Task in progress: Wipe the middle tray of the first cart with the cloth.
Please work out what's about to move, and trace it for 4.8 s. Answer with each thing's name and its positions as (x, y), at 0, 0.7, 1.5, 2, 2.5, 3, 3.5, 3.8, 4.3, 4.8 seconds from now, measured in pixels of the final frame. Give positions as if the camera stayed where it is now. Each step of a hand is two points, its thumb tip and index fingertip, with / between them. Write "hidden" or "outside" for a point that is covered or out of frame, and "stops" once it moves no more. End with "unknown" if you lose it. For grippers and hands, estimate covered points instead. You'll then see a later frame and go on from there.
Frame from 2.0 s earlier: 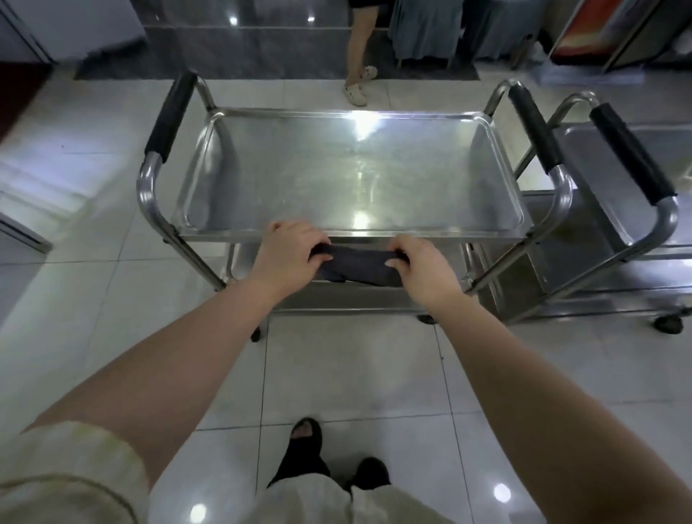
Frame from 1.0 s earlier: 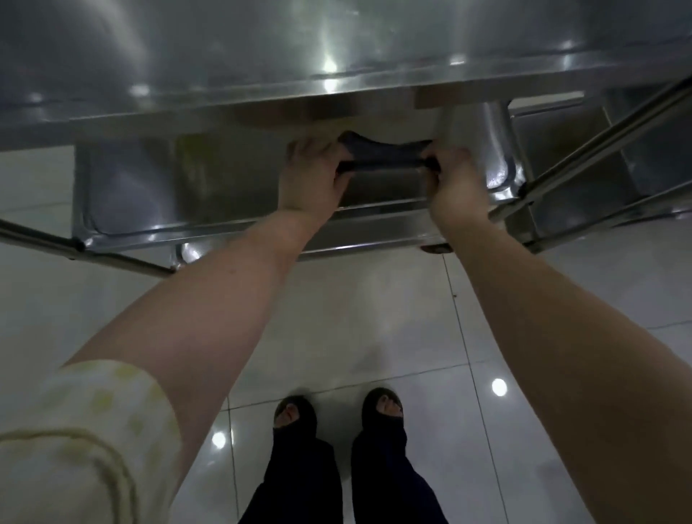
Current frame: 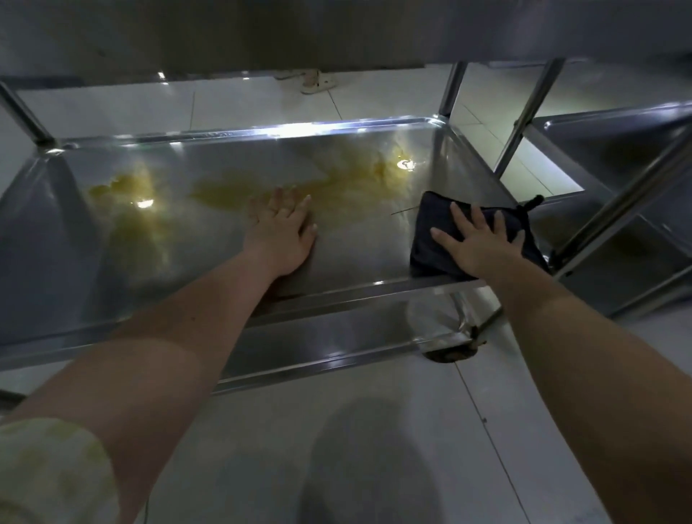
dark cleaning cloth: (472, 237) (354, 235) (461, 219) (356, 224) (479, 215) (391, 209) (463, 191) (396, 191) (407, 183) (379, 179)
left hand: (313, 223)/(307, 195) (289, 214)/(286, 183) (305, 223)/(297, 196) (298, 225)/(292, 198) (303, 220)/(300, 196) (289, 207)/(286, 183) (287, 203)/(282, 179) stops
right hand: (429, 233)/(451, 207) (319, 244)/(314, 208) (419, 223)/(439, 187) (317, 225)/(336, 193) (442, 212)/(453, 187) (351, 206)/(366, 179) (428, 187)/(440, 166) (362, 181)/(373, 161) (377, 176)/(384, 156) (348, 172)/(355, 152)

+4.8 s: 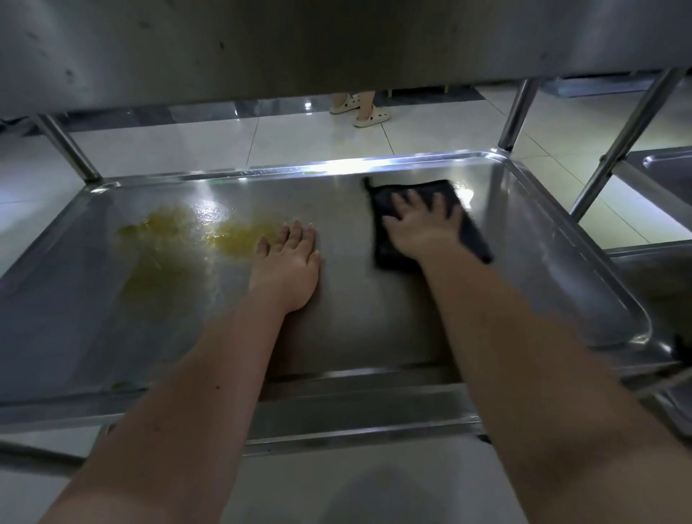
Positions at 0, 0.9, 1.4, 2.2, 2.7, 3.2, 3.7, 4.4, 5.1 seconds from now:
dark cleaning cloth: (424, 224) (384, 235) (395, 315) (458, 313) (484, 211) (568, 300) (507, 217) (500, 290) (330, 301)
left hand: (313, 247)/(308, 220) (311, 248)/(306, 220) (312, 248)/(305, 222) (326, 251)/(321, 223) (330, 252)/(326, 224) (330, 250)/(326, 223) (330, 253)/(326, 225) (316, 244)/(318, 217) (367, 295)/(357, 259)
right hand: (387, 215)/(397, 192) (350, 228)/(355, 203) (345, 311)/(351, 270) (413, 312)/(413, 268) (446, 205)/(455, 185) (521, 300)/(522, 260) (467, 213)/(476, 191) (450, 275)/(468, 244) (383, 256)/(379, 235)

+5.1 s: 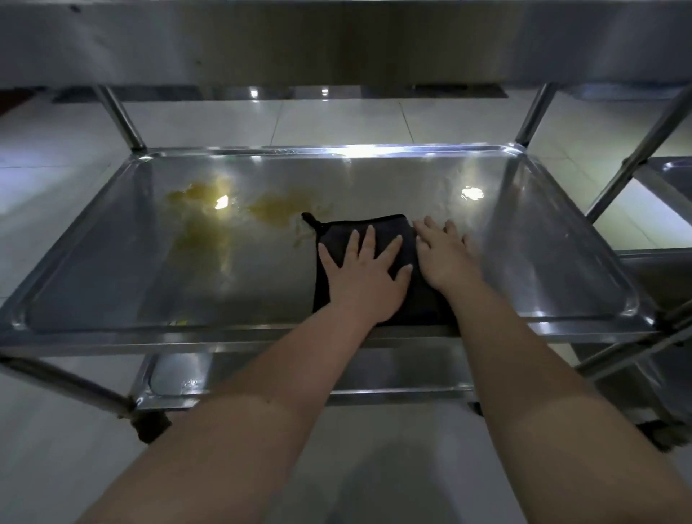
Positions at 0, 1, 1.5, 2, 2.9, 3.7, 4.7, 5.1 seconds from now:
dark cleaning cloth: (373, 270) (350, 223) (255, 208) (332, 209) (321, 206) (242, 216) (234, 205) (265, 202)
left hand: (408, 265)/(399, 235) (385, 221)/(385, 197) (285, 204)/(276, 184) (370, 211)/(361, 187) (356, 209)/(351, 186) (279, 213)/(274, 190) (270, 202)/(265, 181) (299, 201)/(296, 179)
right hand: (422, 234)/(417, 216) (395, 231)/(400, 205) (383, 231)/(392, 205) (373, 235)/(388, 206) (371, 233)/(387, 205) (312, 227)/(327, 200) stops

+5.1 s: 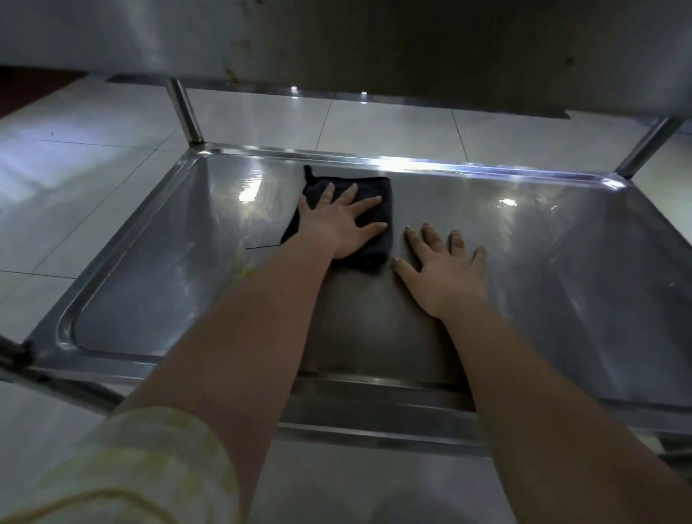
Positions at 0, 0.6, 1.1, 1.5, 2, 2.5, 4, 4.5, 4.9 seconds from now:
dark cleaning cloth: (342, 220) (292, 231) (201, 255) (189, 262) (318, 287) (178, 301) (196, 307) (415, 321) (353, 316)
left hand: (383, 225)/(378, 197) (335, 233)/(331, 207) (241, 258)/(241, 226) (235, 262)/(234, 229) (366, 298)/(361, 258) (230, 299)/(229, 259) (249, 318)/(240, 276) (478, 339)/(462, 290) (409, 329)/(398, 281)
right hand: (395, 255)/(409, 224) (391, 255)/(405, 225) (395, 257)/(409, 230) (390, 287)/(405, 252) (396, 290)/(407, 255) (393, 290)/(405, 255) (516, 324)/(512, 289) stops

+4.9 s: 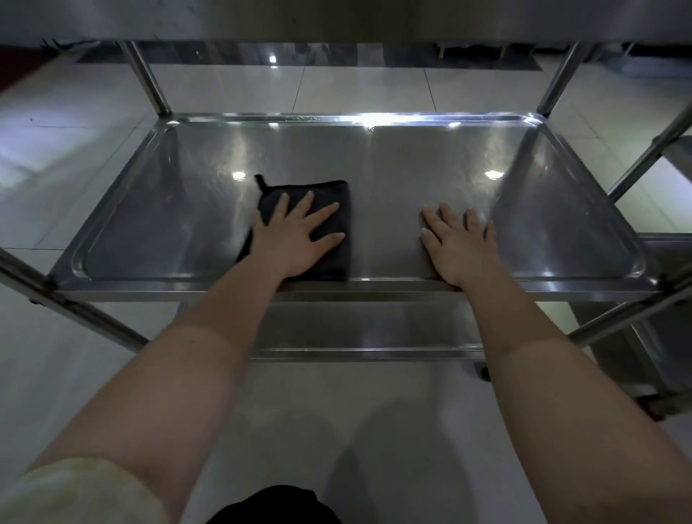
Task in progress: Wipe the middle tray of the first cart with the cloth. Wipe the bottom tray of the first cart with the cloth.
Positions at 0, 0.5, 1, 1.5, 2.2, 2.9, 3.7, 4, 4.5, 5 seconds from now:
dark cleaning cloth: (299, 230) (202, 233) (195, 236) (157, 236) (125, 254) (302, 245) (294, 222) (314, 218) (442, 267) (469, 410)
left hand: (341, 235)/(335, 203) (244, 232)/(239, 203) (235, 237)/(230, 206) (200, 231)/(193, 202) (167, 251)/(154, 222) (343, 255)/(332, 226) (307, 178)/(309, 175) (274, 159)/(289, 139) (358, 230)/(359, 224) (414, 370)/(411, 363)
right hand: (425, 229)/(426, 206) (355, 233)/(361, 203) (290, 233)/(300, 205) (290, 234)/(300, 205) (292, 236)/(300, 207) (365, 231)/(347, 214) (354, 251)/(363, 176) (367, 217)/(374, 211) (483, 236)/(475, 223) (519, 399)/(512, 391)

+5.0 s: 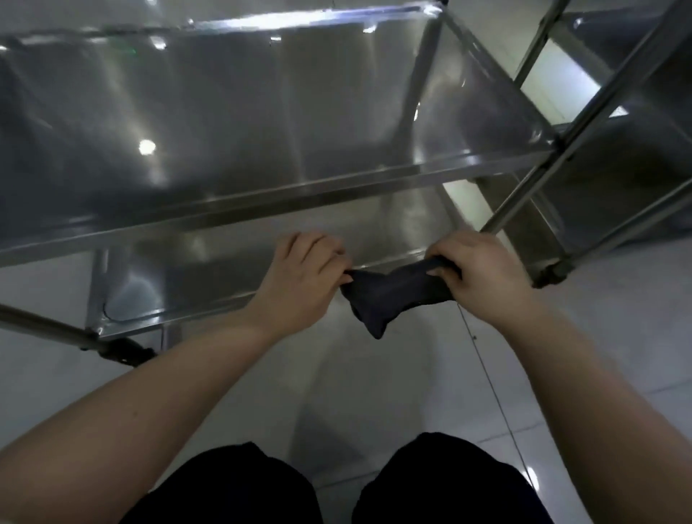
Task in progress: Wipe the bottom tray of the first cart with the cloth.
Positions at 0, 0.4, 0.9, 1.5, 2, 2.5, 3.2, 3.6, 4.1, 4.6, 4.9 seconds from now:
dark cleaning cloth: (398, 290) (383, 309) (367, 220) (362, 246) (389, 215) (388, 211) (410, 244) (359, 228) (351, 247) (438, 225) (355, 238)
left hand: (342, 267)/(339, 261) (332, 299)/(330, 297) (330, 231)/(324, 225) (310, 241)/(303, 219) (311, 242)/(304, 222) (309, 242)/(300, 221) (319, 254)/(314, 233) (314, 251)/(311, 230) (312, 249)/(307, 230) (323, 251)/(315, 228) (313, 250)/(303, 226)
right hand: (440, 270)/(433, 263) (419, 302)/(408, 295) (404, 223)/(397, 217) (337, 248)/(343, 223) (361, 214)/(373, 194) (363, 213)/(370, 192) (383, 243)/(394, 221) (332, 230)/(339, 207) (327, 250)/(333, 224) (412, 220)/(427, 203) (330, 242)/(336, 218)

